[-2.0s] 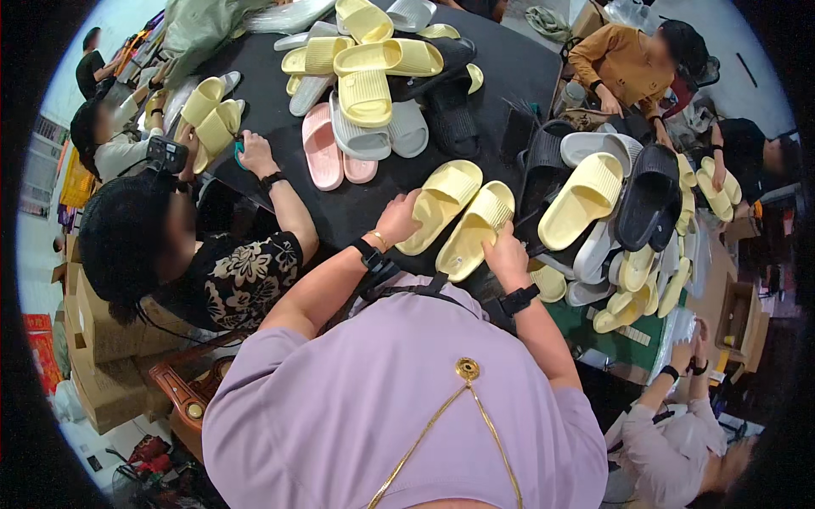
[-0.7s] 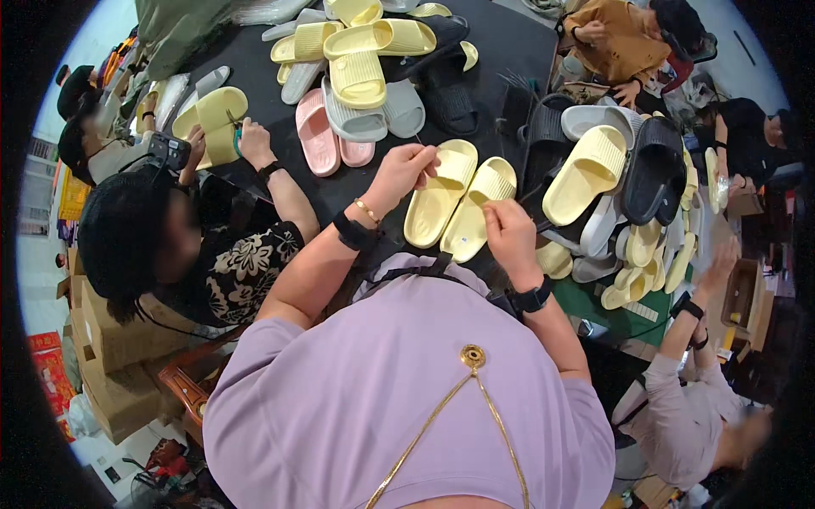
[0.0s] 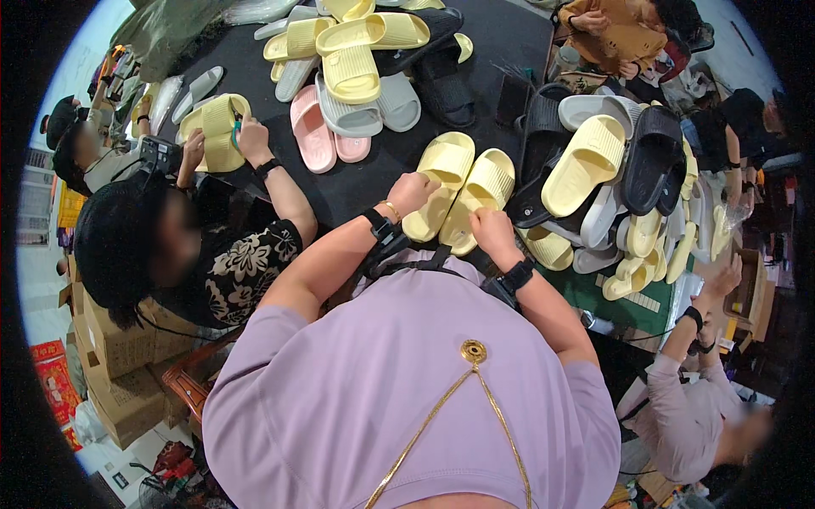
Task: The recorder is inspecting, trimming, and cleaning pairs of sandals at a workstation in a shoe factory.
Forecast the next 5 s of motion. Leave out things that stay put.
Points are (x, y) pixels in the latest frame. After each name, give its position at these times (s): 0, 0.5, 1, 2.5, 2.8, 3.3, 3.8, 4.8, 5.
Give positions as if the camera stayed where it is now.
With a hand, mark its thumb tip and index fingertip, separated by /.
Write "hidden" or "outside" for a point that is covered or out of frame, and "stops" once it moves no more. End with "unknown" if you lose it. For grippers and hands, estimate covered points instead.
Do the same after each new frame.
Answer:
left hand: (438, 183)/(427, 191) (427, 151)/(422, 152) (444, 139)/(435, 134) (462, 154)/(462, 151) (462, 155)/(462, 150) (465, 157)/(464, 155) (469, 162)/(466, 161) stops
right hand: (471, 215)/(477, 223) (482, 191)/(483, 184) (487, 167)/(505, 173) (482, 150)/(479, 148) (480, 152)/(477, 150) (480, 157)/(479, 155) (486, 158)/(481, 158) (484, 161)/(480, 160) (480, 161)/(479, 163)

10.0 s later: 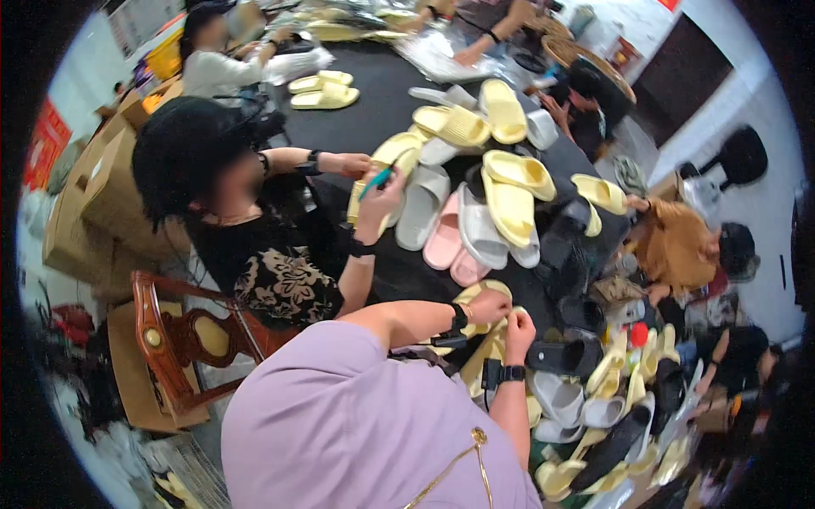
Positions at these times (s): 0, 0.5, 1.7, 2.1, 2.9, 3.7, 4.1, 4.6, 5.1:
yellow slide sandal: (471, 312) (465, 316) (611, 358) stops
yellow slide sandal: (490, 352) (497, 348) (616, 385) stops
grey slide sandal: (480, 234) (480, 234) (480, 235) (507, 263) (537, 323) (560, 316) (520, 354) (509, 345) (501, 348)
grey slide sandal: (526, 249) (526, 249) (526, 249) (526, 249) (505, 373) (483, 334) (480, 310) (480, 313) (475, 320)
left hand: (509, 312)/(506, 310) (499, 245)/(505, 233) (451, 219)/(455, 226) (464, 262)/(465, 254) (460, 313)/(475, 299) (483, 266)/(488, 266) (474, 282)/(467, 269) (471, 317)/(471, 268) (471, 304)/(491, 297)
right hand: (512, 313)/(510, 318) (481, 343)/(485, 352) (579, 357)/(576, 362) (530, 327)/(527, 333) (496, 329)/(498, 324) (522, 318)/(521, 315) (496, 331)/(497, 328) (510, 351)/(517, 354) (504, 365)/(509, 364)

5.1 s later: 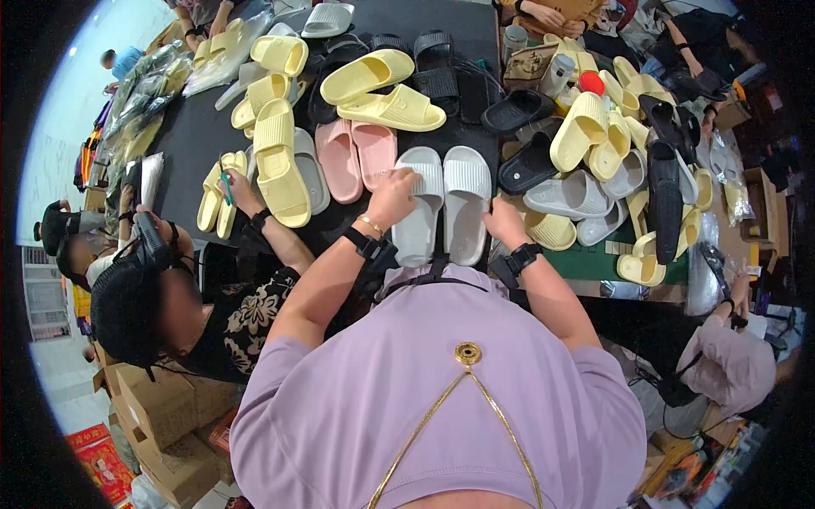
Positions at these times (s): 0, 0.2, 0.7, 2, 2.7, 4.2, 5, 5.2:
grey slide sandal: (466, 205) (468, 208) (466, 220) (466, 220) (471, 212) (467, 202) (623, 156) (635, 149)
grey slide sandal: (418, 206) (420, 209) (420, 209) (420, 212) (422, 211) (416, 208) (572, 139) (609, 146)
yellow slide sandal: (392, 109) (392, 109) (392, 109) (392, 109) (392, 109) (411, 114) stops
thin plastic tag fastener: hidden hidden hidden (442, 150) (439, 167) hidden hidden hidden
left hand: (407, 196)/(416, 175) (419, 202)/(419, 183) (426, 198)/(420, 183) (433, 193)/(426, 178) (432, 167)/(429, 166) (403, 93)/(402, 88) (396, 97)/(400, 88) (398, 95)/(396, 85)
right hand: (491, 213)/(496, 208) (496, 199)/(497, 194) (453, 158)/(455, 158) (446, 151)/(447, 153) (444, 170)/(445, 169) (433, 211)/(447, 216) (583, 144)/(589, 159) (556, 152)/(562, 166)

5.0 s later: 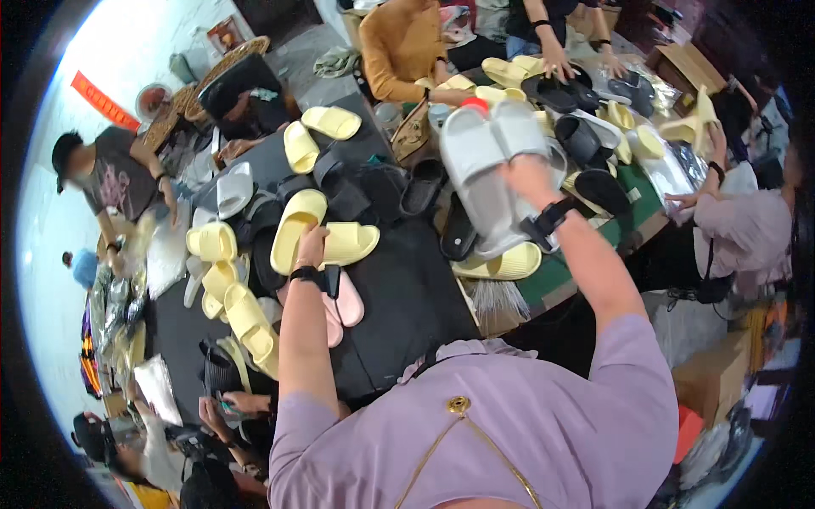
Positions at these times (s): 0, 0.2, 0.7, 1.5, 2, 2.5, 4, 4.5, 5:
grey slide sandal: (479, 178) (511, 165) stops
yellow slide sandal: (298, 230) (294, 239) (302, 237) (383, 296) stops
yellow slide sandal: (341, 243) (340, 248) (342, 243) (422, 267) (421, 274) (418, 282) stops
left hand: (321, 235)/(320, 224) (321, 232)/(316, 223) (330, 228)/(324, 221) (381, 295)/(368, 284) (368, 312)/(355, 299) (373, 316)/(361, 306) (391, 316)/(388, 309) (424, 314)/(425, 307) (449, 304)/(453, 285)
right hand: (487, 179)/(501, 186) (471, 203)/(484, 208) (465, 290)/(472, 290) (441, 262)/(448, 239) (440, 270)/(440, 250) (435, 279)/(436, 259) (480, 306)/(480, 304) (467, 288)/(470, 288) (461, 305)/(464, 305)

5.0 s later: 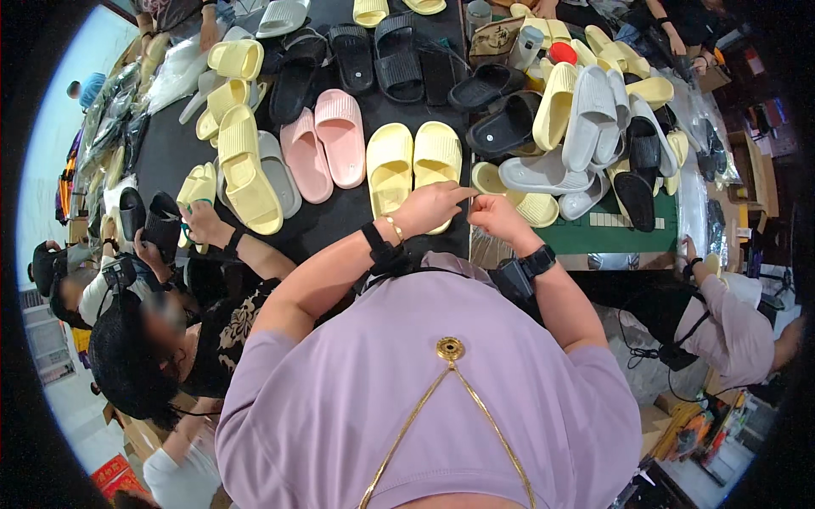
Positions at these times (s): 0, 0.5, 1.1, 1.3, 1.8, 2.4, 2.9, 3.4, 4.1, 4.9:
left hand: (457, 210)/(471, 194) (450, 165)/(453, 160) (452, 163)/(454, 158) (448, 162)/(451, 158) (446, 152)/(448, 148) (461, 193)/(466, 192) (454, 217)/(456, 208) (433, 213)/(434, 206) (435, 217)/(436, 210) (440, 215)/(441, 207)
right hand: (469, 218)/(471, 219) (478, 182)/(481, 185) (471, 212)/(475, 215) (472, 207)/(477, 209) (493, 220)/(486, 229) (482, 208)/(485, 209) (490, 215)/(492, 218) (515, 236)/(519, 242) (510, 240)/(516, 244) (534, 198)/(532, 205)

